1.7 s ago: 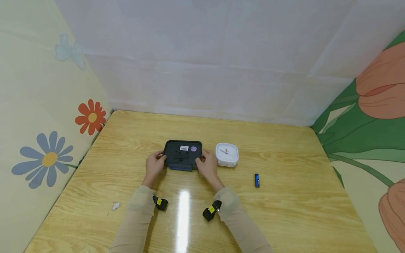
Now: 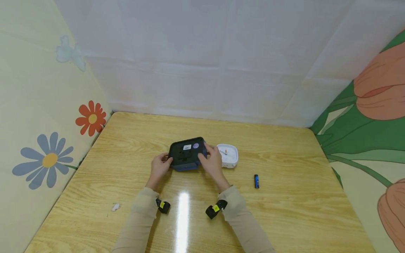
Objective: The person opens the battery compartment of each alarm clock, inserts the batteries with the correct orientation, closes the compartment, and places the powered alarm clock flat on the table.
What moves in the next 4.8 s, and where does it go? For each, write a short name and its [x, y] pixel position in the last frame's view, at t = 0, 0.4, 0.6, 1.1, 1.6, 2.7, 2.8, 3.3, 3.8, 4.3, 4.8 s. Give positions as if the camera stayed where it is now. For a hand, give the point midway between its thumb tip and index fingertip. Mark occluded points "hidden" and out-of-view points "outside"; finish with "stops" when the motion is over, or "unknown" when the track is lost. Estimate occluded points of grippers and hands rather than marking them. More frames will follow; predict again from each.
left hand: [172, 156] [176, 153] [178, 153] [179, 150] [178, 149] [178, 149] [178, 148] [182, 142] stops
right hand: [203, 148] [202, 147] [201, 147] [196, 145] [194, 145] [196, 140] [196, 140] [195, 140] [193, 143] [188, 145] [189, 145]

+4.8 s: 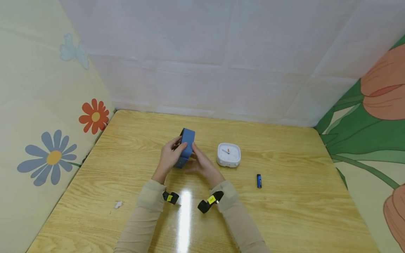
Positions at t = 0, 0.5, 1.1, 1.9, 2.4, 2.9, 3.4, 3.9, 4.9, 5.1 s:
left hand: [185, 140] [185, 140] [185, 141] [181, 141] [177, 141] [173, 143] [169, 143] [166, 142] [163, 149] [162, 152]
right hand: [191, 143] [192, 145] [193, 146] [192, 145] [191, 147] [191, 149] [192, 152] [193, 153] stops

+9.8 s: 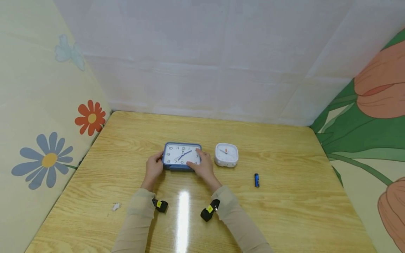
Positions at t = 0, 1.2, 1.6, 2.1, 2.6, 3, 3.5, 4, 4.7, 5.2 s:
left hand: [162, 156] [162, 154] [172, 159] [181, 162] [187, 163] [194, 163] [204, 157] [211, 152] [219, 152] [220, 154]
right hand: [193, 156] [194, 159] [197, 165] [208, 167] [219, 167] [227, 167] [236, 162] [240, 154] stops

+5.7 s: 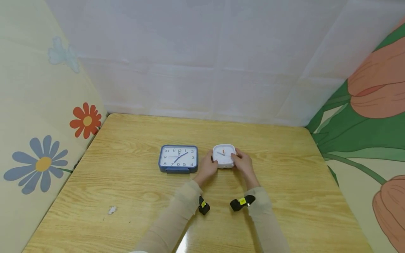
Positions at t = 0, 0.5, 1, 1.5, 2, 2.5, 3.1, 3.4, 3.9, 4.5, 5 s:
right hand: [236, 152] [237, 150] [234, 148] [232, 147] [232, 148] [233, 148] [230, 149] [230, 150] [229, 152] [229, 158] [227, 162]

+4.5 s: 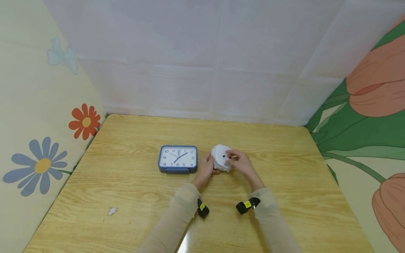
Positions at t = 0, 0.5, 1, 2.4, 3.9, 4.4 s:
white battery cover: [220, 163] [221, 164] [221, 164] [222, 164] [224, 161] [229, 158]

